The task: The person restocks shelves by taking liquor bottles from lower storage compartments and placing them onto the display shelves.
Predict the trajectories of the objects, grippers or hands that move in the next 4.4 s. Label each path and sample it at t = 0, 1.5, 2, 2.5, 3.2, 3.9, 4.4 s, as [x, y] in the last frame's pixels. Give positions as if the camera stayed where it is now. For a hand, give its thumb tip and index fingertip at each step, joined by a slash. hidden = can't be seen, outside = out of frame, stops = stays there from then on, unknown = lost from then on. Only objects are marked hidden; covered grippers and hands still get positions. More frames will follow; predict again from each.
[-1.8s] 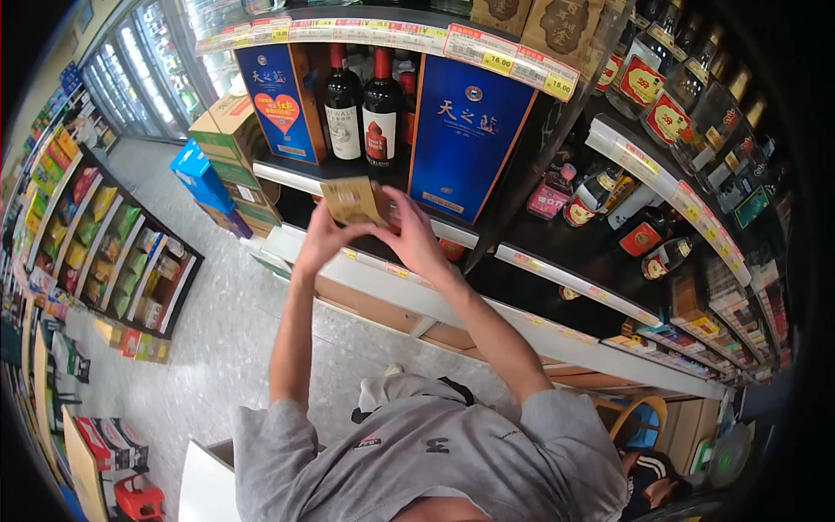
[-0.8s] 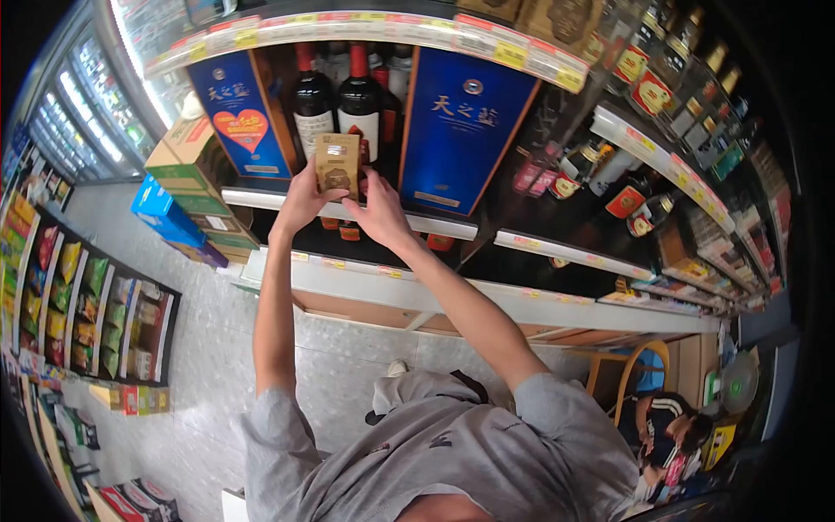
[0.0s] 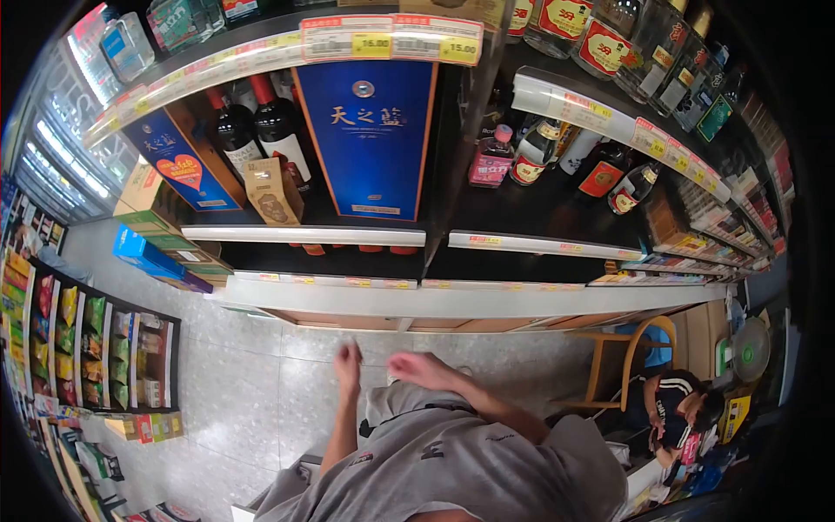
left hand: [352, 342]/[358, 354] [405, 409]/[400, 415] [349, 388]/[347, 390] [315, 327]/[321, 330] [311, 242]/[308, 232] [297, 262]/[293, 253] [293, 273]/[287, 263]
right hand: [394, 374]/[391, 367] [512, 377]/[511, 379] [457, 377]/[460, 378] [410, 362]/[413, 359] [320, 277]/[327, 253] [311, 270]/[318, 244] [310, 274]/[307, 252]

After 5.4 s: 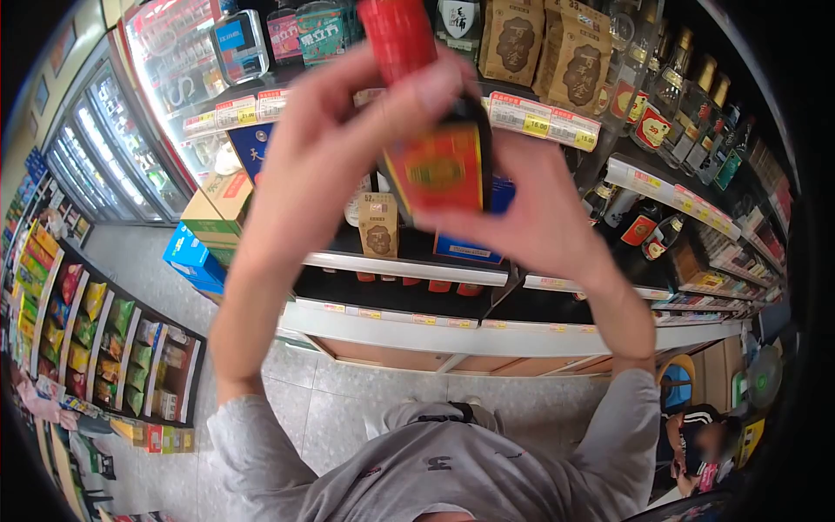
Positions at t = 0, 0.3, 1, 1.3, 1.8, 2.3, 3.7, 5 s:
small dark bottle with red cap and orange label: [434, 137] [418, 17] [433, 29] stops
small teal bottle with blue cap: [322, 34] [322, 34] [322, 34] [322, 34] [322, 34] [328, 44] [201, 171] [625, 247]
left hand: [453, 91]/[457, 70] outside outside outside outside [352, 32]/outside [251, 200]/[206, 186] [617, 263]/[611, 246]
right hand: [430, 222]/[447, 160] [416, 70]/[431, 28] [431, 53]/[453, 14] [428, 56]/[457, 20] [463, 37]/outside outside [210, 214]/[207, 161] [630, 244]/[633, 222]

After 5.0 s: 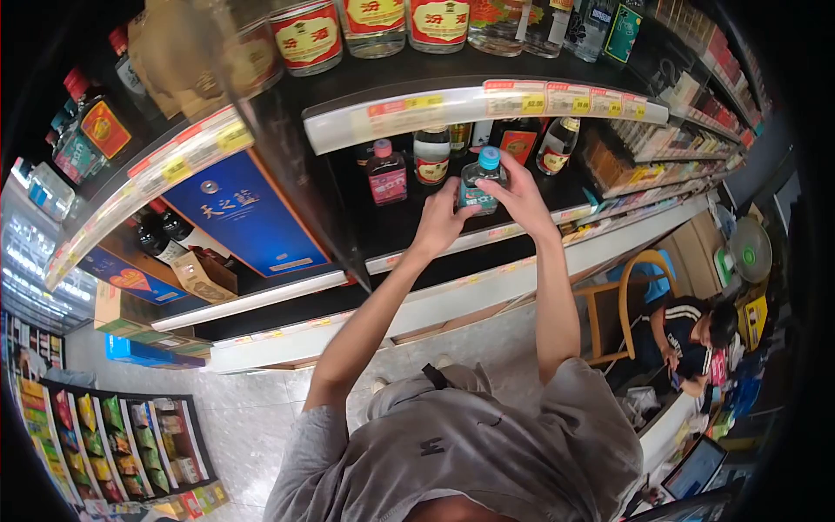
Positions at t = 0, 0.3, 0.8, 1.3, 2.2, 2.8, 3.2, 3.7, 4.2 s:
small teal bottle with blue cap: [481, 185] [483, 173] stops
left hand: [480, 207]/[466, 187] [479, 195]/[463, 176] [475, 187]/[459, 166] [473, 231]/[466, 204] [364, 449]/[364, 444] [431, 371]/[433, 370] [492, 257]/[491, 259] [490, 224]/[485, 219] [486, 239]/[480, 235]
right hand: [478, 183]/[475, 152] [484, 172]/[478, 147] [478, 164]/[470, 141] [533, 195]/[539, 177] [482, 421]/[482, 423] [518, 372]/[520, 369] [512, 249]/[513, 243] [485, 230]/[484, 219] [480, 240]/[478, 231]

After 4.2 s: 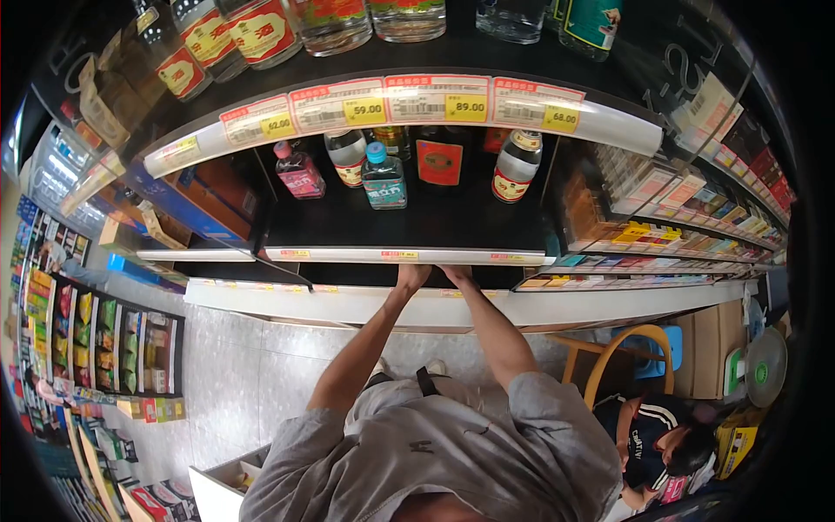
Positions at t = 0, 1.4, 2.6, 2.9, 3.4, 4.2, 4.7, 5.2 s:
tall clear liquor bottle with gold cap: hidden [344, 346] [52, 172] [73, 83] [107, 75] [185, 285] [232, 310] [219, 303]
left hand: [432, 256]/[428, 250] [316, 295]/[320, 297] unknown
right hand: [429, 255]/[437, 244] [344, 401]/[324, 379] [96, 235]/[39, 138] [107, 136]/[93, 52] [121, 137]/[128, 51] [168, 365]/[174, 304] [225, 343]/[221, 310] [230, 359]/[234, 306]

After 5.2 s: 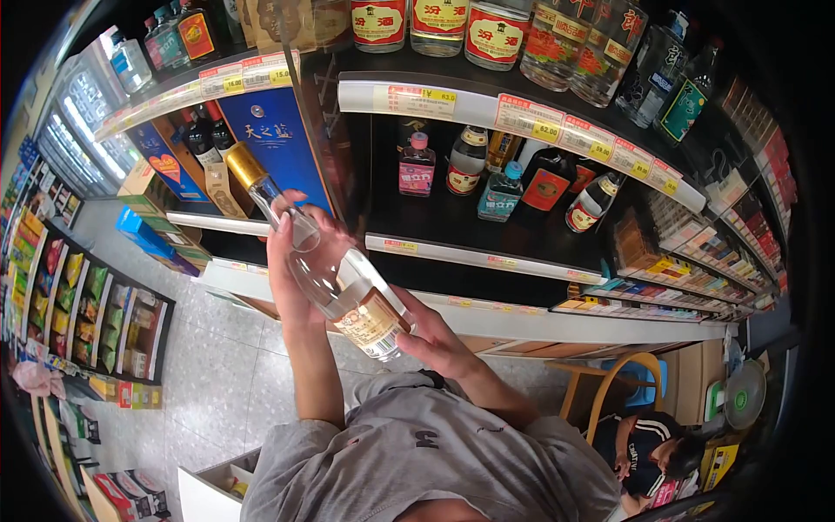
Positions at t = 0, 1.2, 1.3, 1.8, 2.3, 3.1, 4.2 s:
tall clear liquor bottle with gold cap: [339, 281] [338, 277] [339, 277] [355, 282] [356, 283] [357, 270] [354, 278]
left hand: [281, 217]/[300, 194] [277, 214]/[298, 188] [282, 213]/[304, 192] [293, 216]/[317, 188] [301, 221]/[323, 196] [299, 201]/[320, 179] [295, 207]/[316, 184]
right hand: [391, 341]/[379, 284] [387, 332]/[393, 266] [396, 341]/[392, 284] [340, 509]/[396, 448] [444, 415]/[432, 406] [513, 440]/[513, 442] [442, 304]/[375, 322]

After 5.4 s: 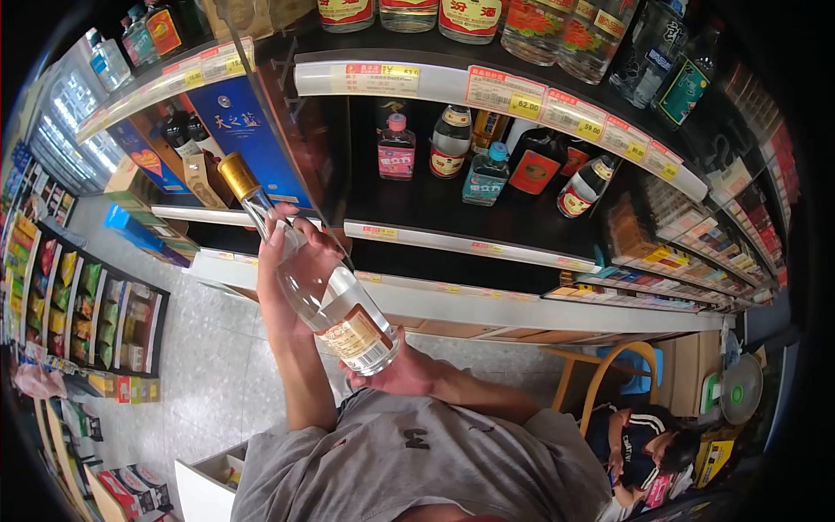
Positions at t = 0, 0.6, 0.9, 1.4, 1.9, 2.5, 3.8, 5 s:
tall clear liquor bottle with gold cap: [327, 296] [331, 297] [332, 298] [333, 297] [332, 299] [392, 306] outside outside
left hand: [275, 233]/[290, 208] [273, 234]/[289, 210] [272, 234]/[289, 212] [274, 235]/[290, 212] [272, 237]/[287, 213] [334, 239]/[406, 201] unknown
right hand: [401, 324]/[336, 339] [408, 320]/[341, 333] [410, 319]/[341, 332] [409, 315]/[342, 329] [412, 318]/[346, 329] [465, 375]/[355, 358] outside [382, 35]/outside

